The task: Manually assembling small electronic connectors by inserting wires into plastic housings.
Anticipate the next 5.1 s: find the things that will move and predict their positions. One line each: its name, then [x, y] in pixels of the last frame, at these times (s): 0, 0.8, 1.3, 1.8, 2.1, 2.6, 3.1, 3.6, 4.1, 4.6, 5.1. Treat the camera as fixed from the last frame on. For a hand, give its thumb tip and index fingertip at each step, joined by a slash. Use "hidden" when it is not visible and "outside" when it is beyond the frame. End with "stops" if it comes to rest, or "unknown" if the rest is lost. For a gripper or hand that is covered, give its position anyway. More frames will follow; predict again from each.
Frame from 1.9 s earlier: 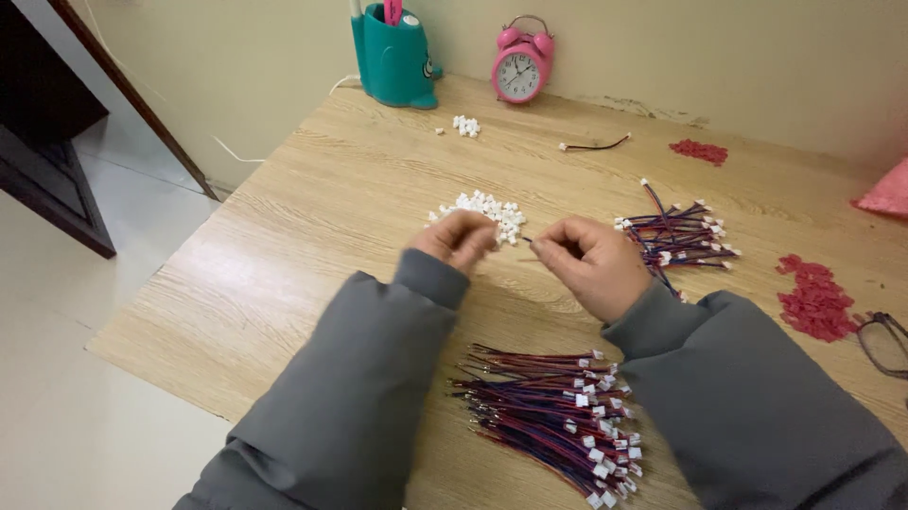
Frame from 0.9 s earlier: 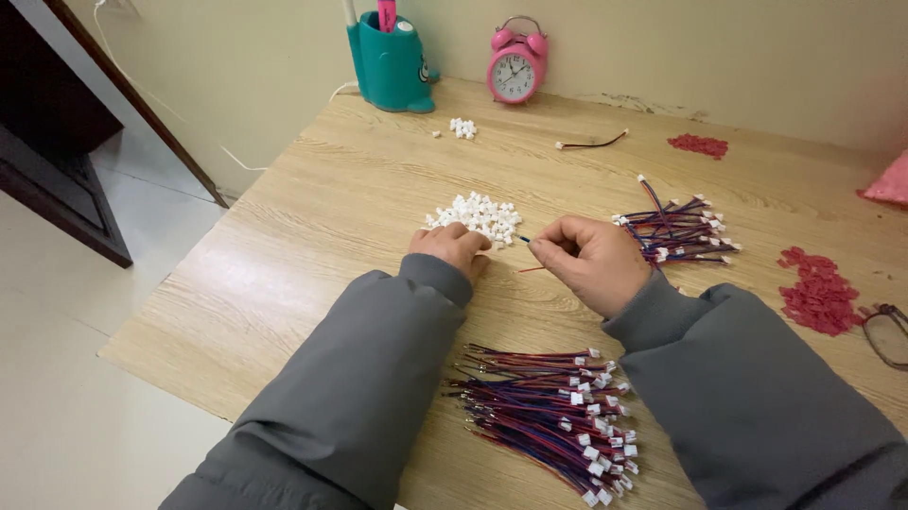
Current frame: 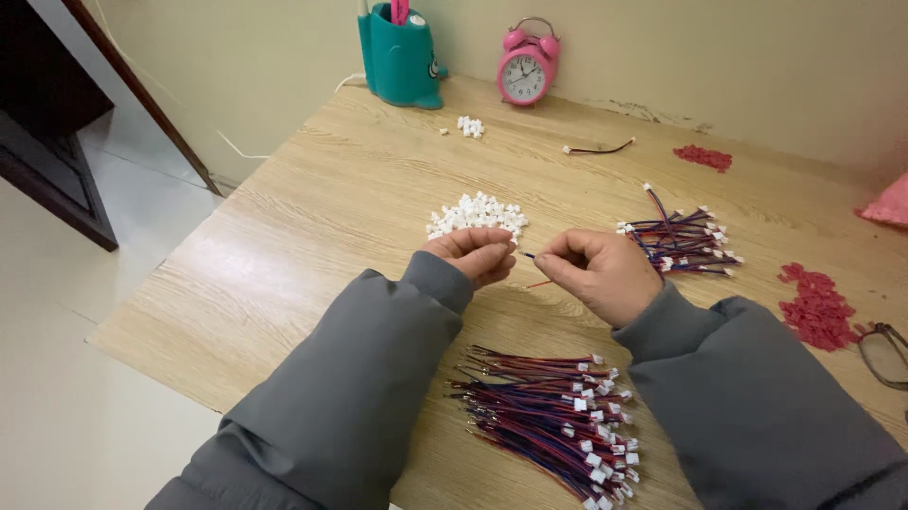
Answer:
small white connector housing: [514, 249] [511, 261] [512, 262] [513, 265] [515, 265] [515, 269] [518, 275] [521, 276] [521, 268] [522, 271] [512, 257]
left hand: [501, 251]/[505, 237] [504, 263]/[513, 248] [502, 261]/[510, 240] [507, 266]/[512, 242] [505, 266]/[512, 242] [508, 270]/[514, 244] [512, 274]/[517, 246] [516, 274]/[517, 245] [517, 266]/[519, 250] [517, 267]/[517, 265] [505, 248]/[507, 244]
right hand: [543, 263]/[540, 262] [540, 271]/[535, 269] [540, 272]/[539, 273] [542, 272]/[537, 273] [545, 270]/[542, 271] [544, 276]/[542, 276] [543, 280]/[547, 283] [540, 280]/[547, 283] [544, 273]/[544, 276] [536, 271]/[537, 275] [527, 267]/[522, 268]

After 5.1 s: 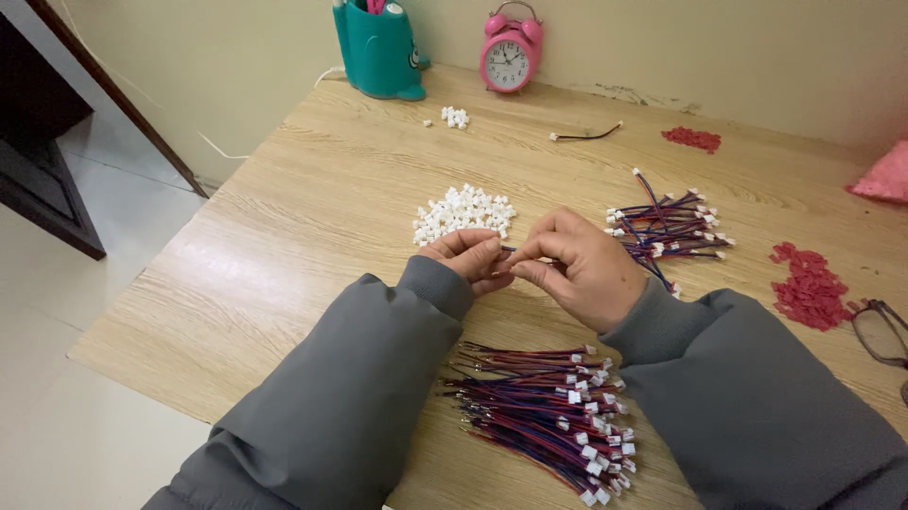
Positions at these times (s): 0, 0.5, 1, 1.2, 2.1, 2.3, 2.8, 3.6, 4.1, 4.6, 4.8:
red and blue wire lead: [539, 255] [533, 252] [537, 247] [537, 247] [544, 255] [566, 241] [584, 245] stops
small white connector housing: [501, 251] [501, 249] [501, 250] [503, 250] [511, 254] [527, 238] [551, 232] stops
red and blue wire lead: hidden hidden hidden hidden hidden hidden [522, 348] [530, 329] [549, 294] [554, 273] [555, 263]
left hand: [493, 243]/[495, 238] [490, 244]/[498, 240] [493, 246]/[501, 241] [495, 247]/[501, 242] [504, 254]/[508, 247] [498, 249]/[500, 234] [515, 266]/[520, 249] [524, 272]/[532, 257] [546, 295]/[544, 281] [518, 275]/[521, 270] [504, 266]/[505, 265]
right hand: [514, 262]/[509, 263] [513, 255]/[513, 255] [520, 252]/[530, 256] [523, 254]/[531, 256] [520, 259]/[527, 259] [543, 248]/[551, 242] [576, 352]/[577, 330] [576, 338]/[581, 326] [558, 299]/[556, 293] [590, 274]/[576, 262] [610, 267]/[599, 250]

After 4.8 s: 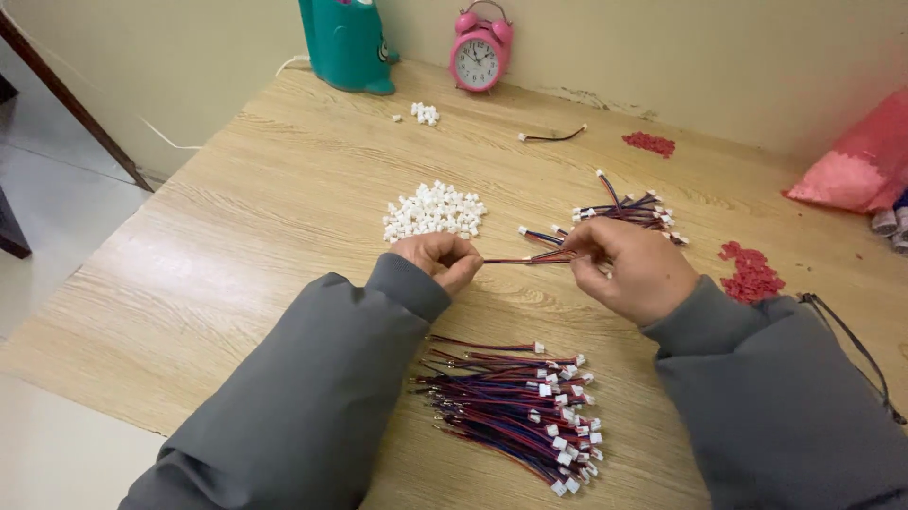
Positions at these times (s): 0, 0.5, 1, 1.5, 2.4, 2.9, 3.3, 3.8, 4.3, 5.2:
left hand: [475, 264]/[476, 263] [485, 252]/[487, 247] [479, 250]/[480, 253] [475, 246]/[478, 249] [482, 251]/[484, 254] [481, 252]/[484, 254] [486, 257]/[487, 262] [480, 261]/[481, 263] [392, 258]/[395, 244] [455, 249]/[458, 242]
right hand: [578, 265]/[568, 248] [511, 263]/[510, 266] [511, 259]/[509, 262] [508, 247]/[508, 249] [501, 253]/[497, 254] [499, 255]/[501, 259] [503, 259]/[503, 260] [501, 259]/[504, 264] [505, 272]/[508, 275] [505, 270]/[505, 272]

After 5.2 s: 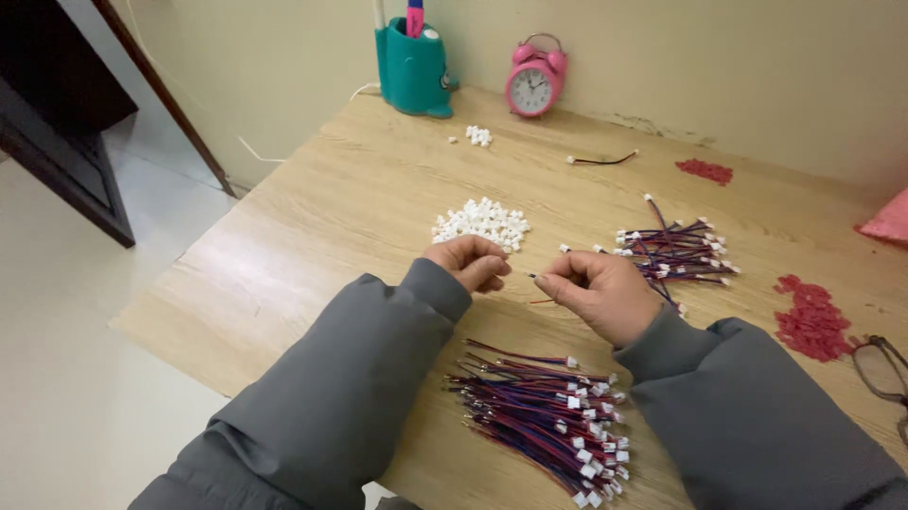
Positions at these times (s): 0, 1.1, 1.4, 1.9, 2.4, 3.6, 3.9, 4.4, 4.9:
left hand: [498, 261]/[502, 254] [510, 267]/[518, 254] [510, 268]/[517, 261] [512, 273]/[519, 266] [510, 275]/[519, 267] [516, 277]/[521, 270] stops

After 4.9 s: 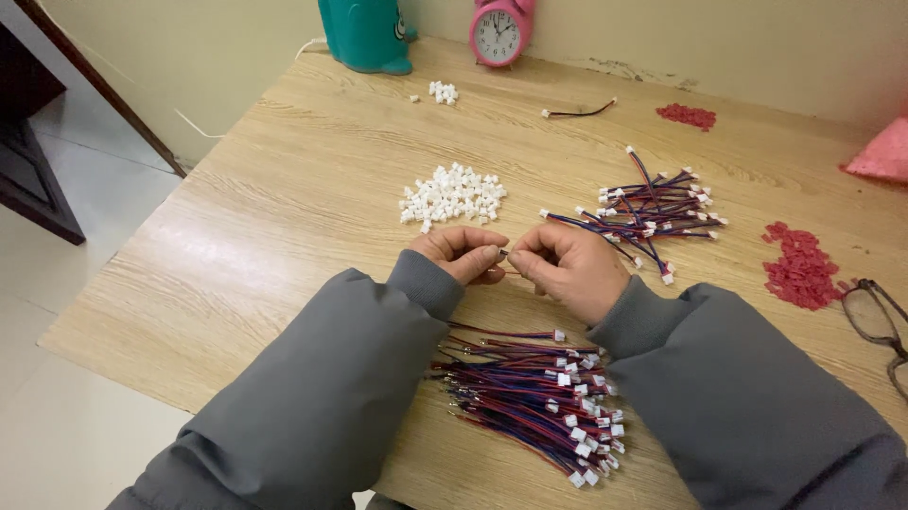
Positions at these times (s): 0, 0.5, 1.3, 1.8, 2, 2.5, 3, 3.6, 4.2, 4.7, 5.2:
red and blue wire lead: [536, 261] [530, 250] [530, 244] [531, 245] [532, 245] [533, 247] [535, 250] [586, 232] stops
small white connector housing: [501, 252] [494, 245] [492, 243] [493, 244] [494, 244] [496, 246] [502, 253] [544, 233] stops
red and blue wire lead: [505, 333] [505, 333] [505, 333] [505, 333] [505, 333] [505, 333] [505, 333] [505, 333] [529, 287] [542, 270] [528, 272]
left hand: [496, 249]/[501, 239] [489, 242]/[498, 237] [487, 241]/[496, 234] [487, 241]/[496, 234] [488, 242]/[496, 235] [489, 244]/[497, 237] [495, 250]/[501, 242] [495, 248]/[496, 228] [542, 312]/[544, 276] [499, 267]/[503, 268] [504, 267]/[509, 268]
right hand: [517, 257]/[516, 258] [510, 256]/[507, 252] [514, 249]/[521, 251] [516, 245]/[519, 249] [518, 247]/[521, 251] [524, 246]/[523, 253] [512, 252]/[519, 256] [552, 308]/[551, 291] [553, 298]/[556, 287] [582, 277]/[575, 267] [520, 273]/[519, 273]

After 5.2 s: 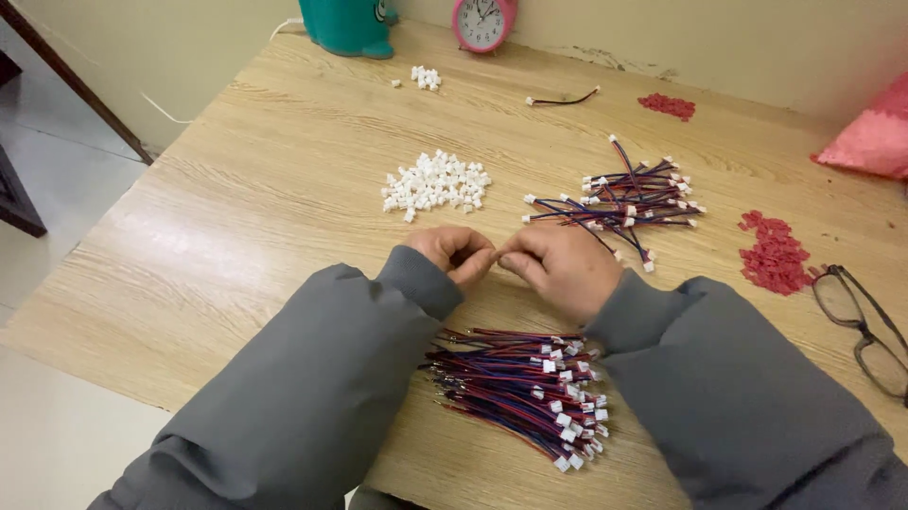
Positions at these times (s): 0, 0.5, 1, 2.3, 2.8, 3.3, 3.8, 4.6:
red and blue wire lead: [511, 256] [522, 245] [526, 243] [530, 255] stops
left hand: [487, 253]/[491, 254] [486, 241]/[488, 241] [488, 239]/[488, 234] [414, 222]/[416, 211] [420, 221]/[426, 212] [441, 227]/[434, 224] [474, 237]/[476, 223] [480, 249]/[486, 236]
right hand: [502, 258]/[502, 258] [514, 245]/[511, 250] [509, 244]/[506, 228] [514, 250]/[513, 251] stops

